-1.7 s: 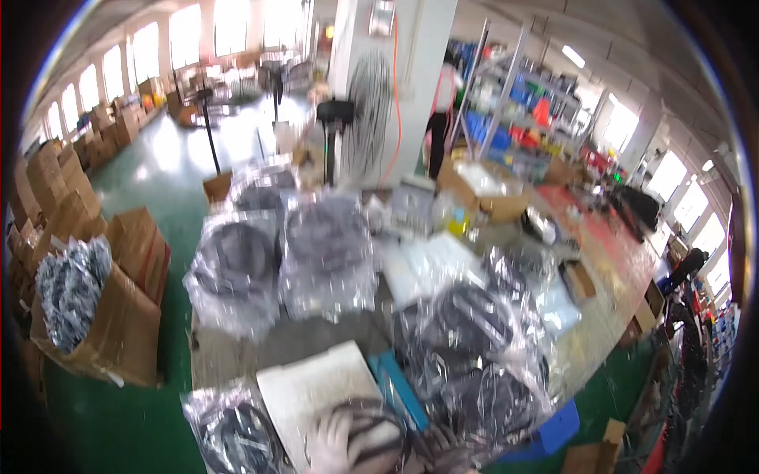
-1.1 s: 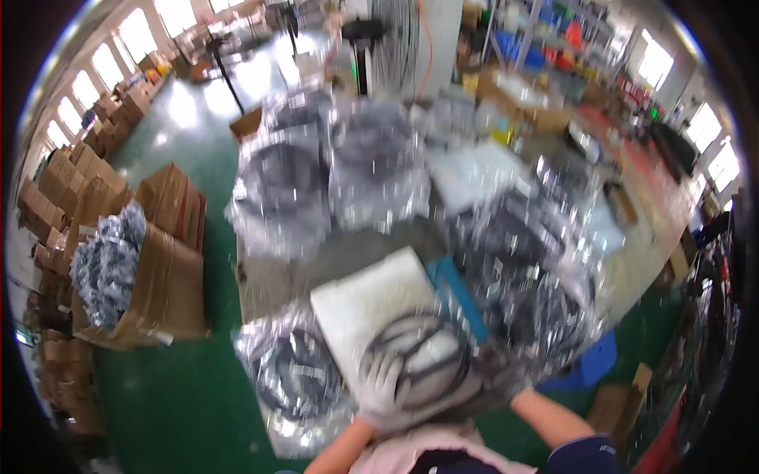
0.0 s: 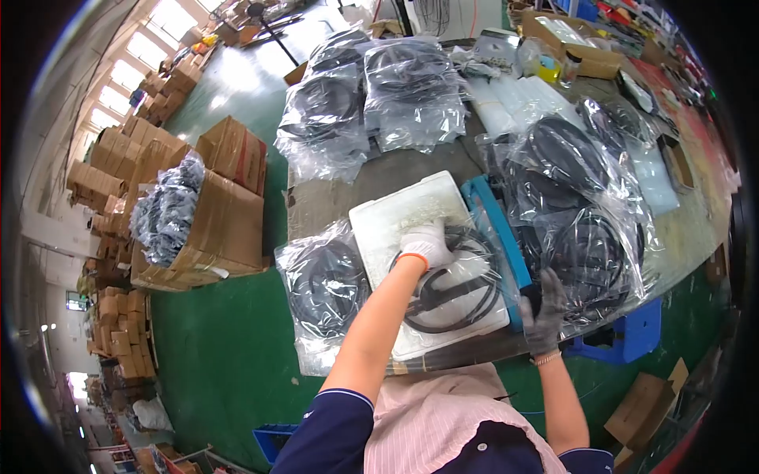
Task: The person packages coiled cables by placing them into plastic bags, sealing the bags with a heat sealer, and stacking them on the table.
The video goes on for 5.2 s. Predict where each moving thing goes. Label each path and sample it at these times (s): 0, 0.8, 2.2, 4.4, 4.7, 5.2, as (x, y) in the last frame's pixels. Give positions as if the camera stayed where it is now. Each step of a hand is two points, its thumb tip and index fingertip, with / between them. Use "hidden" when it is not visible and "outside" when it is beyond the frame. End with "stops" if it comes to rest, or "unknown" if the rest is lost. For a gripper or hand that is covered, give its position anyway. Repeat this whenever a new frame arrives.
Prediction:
coiled black cable in clear plastic bag: (448, 280) (278, 281) (323, 270) (320, 280) stops
coiled black cable in clear plastic bag: (605, 126) hidden hidden (611, 130) (611, 129) (620, 103)
left hand: (458, 259)/(437, 226) (278, 307)/(275, 292) (302, 274)/(298, 258) (449, 288)/(437, 277) (450, 290)/(437, 278) (435, 303)/(423, 293)
right hand: (526, 300)/(544, 274) (278, 311)/(277, 288) (314, 279)/(312, 259) (636, 181)/(633, 184) (637, 177)/(632, 183) (635, 77)/(631, 80)

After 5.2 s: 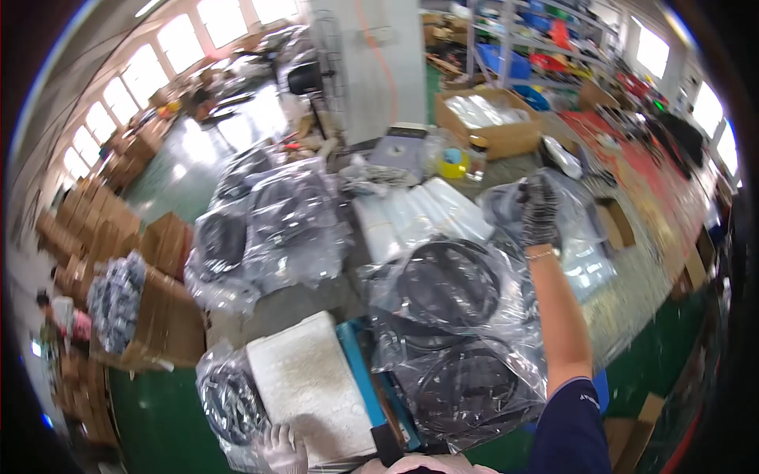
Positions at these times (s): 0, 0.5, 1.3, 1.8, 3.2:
coiled black cable in clear plastic bag: (512, 211) (263, 400) (202, 452) (229, 464) (316, 408)
left hand: (299, 438)/(288, 430) (264, 426)/(240, 403) (207, 438)/(194, 435) (214, 445)/(214, 442) (347, 345)/(341, 339)
right hand: (526, 181)/(520, 186) (358, 383)/(356, 336) outside outside (381, 431)/(395, 402)

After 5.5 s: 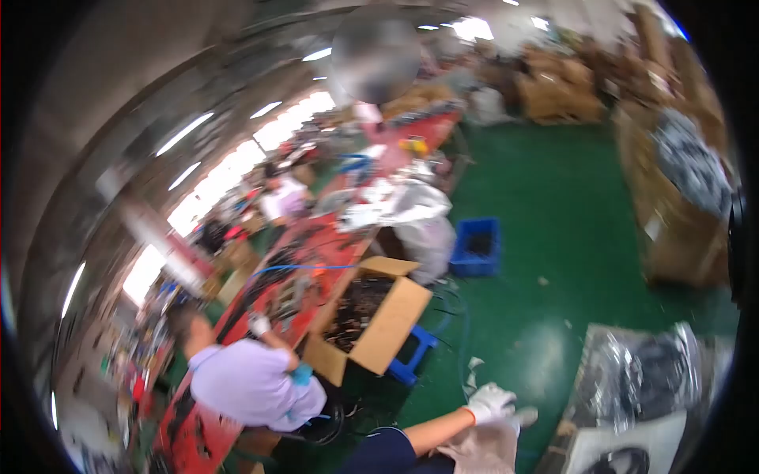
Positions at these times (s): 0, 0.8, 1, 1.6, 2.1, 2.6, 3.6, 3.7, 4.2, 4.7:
coiled black cable in clear plastic bag: (617, 462) outside outside (681, 381) (668, 375) (671, 381) (660, 374) stops

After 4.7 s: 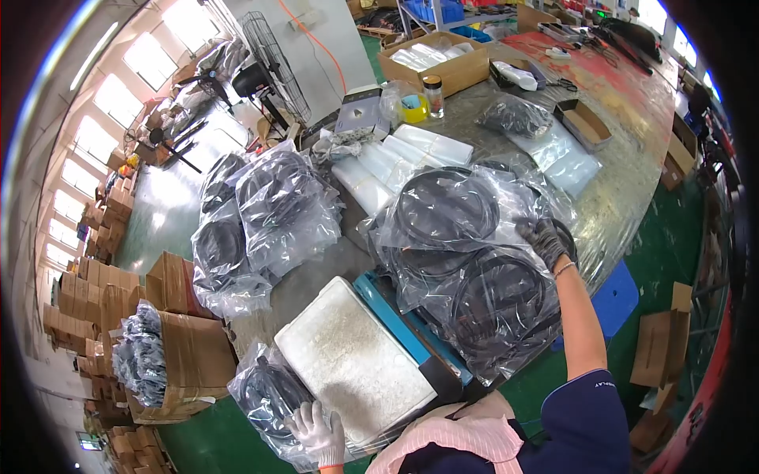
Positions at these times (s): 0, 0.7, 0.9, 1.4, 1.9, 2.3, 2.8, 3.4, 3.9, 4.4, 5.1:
coiled black cable in clear plastic bag: (528, 211) (422, 230) (392, 208) (262, 405) (299, 420) (279, 418) (273, 426) (258, 432) (255, 424) (247, 427) (278, 444)
left hand: (333, 417)/(319, 408) (313, 436)/(299, 429) (296, 445)/(283, 438) (262, 409)/(253, 389) (284, 399)/(286, 390) (239, 414)/(245, 400) (229, 408)/(251, 401) (216, 395)/(234, 386) (222, 429)/(210, 411) (226, 438)/(220, 425) (231, 444)/(228, 439)
right hand: (517, 231)/(519, 226) (479, 155)/(476, 159) (387, 93)/(353, 72) (253, 382)/(259, 357) (313, 428)/(318, 431) (346, 415)/(353, 415) (315, 415)/(315, 416) (317, 450)/(315, 443) (294, 436)/(286, 428) (298, 414)/(296, 404) (368, 469)/(365, 462)

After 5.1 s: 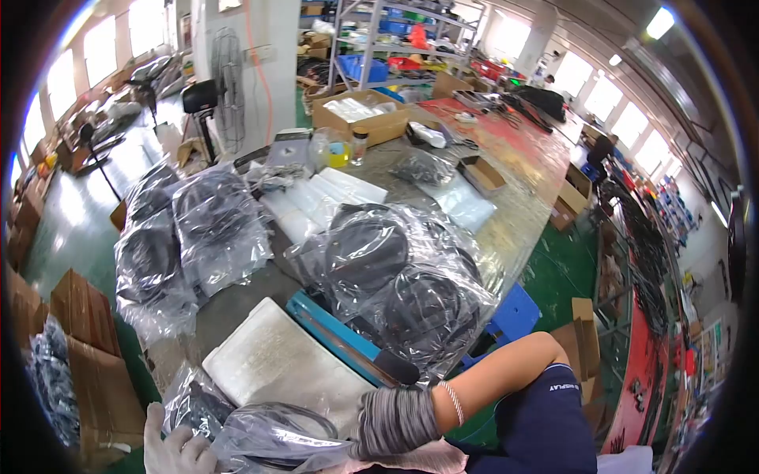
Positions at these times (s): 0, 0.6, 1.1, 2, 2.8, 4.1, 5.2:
coiled black cable in clear plastic bag: (279, 438) (274, 426) (283, 396) (262, 413) (261, 432) (315, 389) (302, 380)
blue heat sealer: (346, 340) (346, 340) (346, 340) (346, 340) (346, 340) (346, 340) (330, 332)
left hand: (209, 461)/(207, 453) (219, 410)/(201, 406) (243, 413)/(227, 407) outside (236, 445)/(224, 434) (313, 318)/(302, 316) (296, 382)/(277, 367)
right hand: (376, 446)/(369, 441) (362, 458)/(314, 426) (373, 349)/(337, 322) (311, 329)/(296, 323) (321, 414)/(325, 405) (398, 361)/(402, 349) (371, 383)/(361, 353)

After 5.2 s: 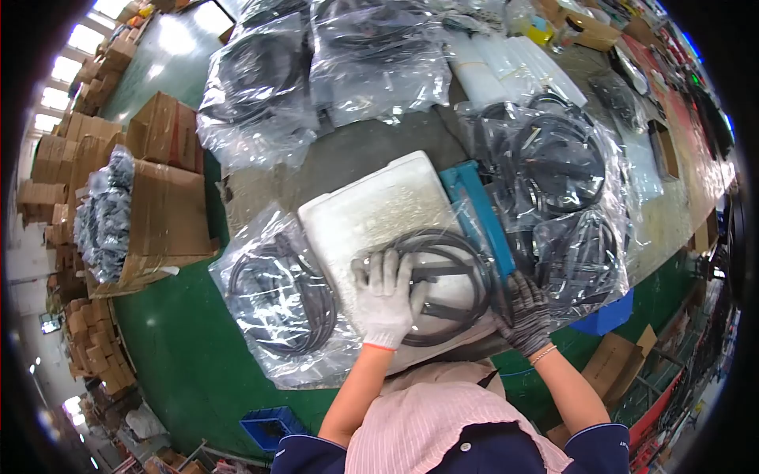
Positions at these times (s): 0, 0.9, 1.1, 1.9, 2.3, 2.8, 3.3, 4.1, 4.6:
coiled black cable in clear plastic bag: (433, 288) (434, 289) (436, 293) (437, 279) (270, 332) (261, 304) (262, 282) (273, 286) (273, 286)
blue heat sealer: (483, 231) (483, 231) (484, 232) (501, 257) stops
left hand: (423, 286)/(408, 258) (426, 290)/(411, 263) (427, 297)/(414, 271) (303, 408)/(293, 400) (193, 378)/(197, 361) (235, 344)/(201, 333) (255, 307)/(233, 283) (326, 336)/(294, 314) (442, 336)/(432, 316)
right hand: (497, 317)/(509, 280) (499, 316)/(511, 279) (499, 318)/(513, 278) (437, 278)/(410, 231) (259, 357)/(236, 355) (281, 306)/(260, 290) (262, 305)/(249, 271) (524, 352)/(524, 342) (621, 279)/(618, 279)

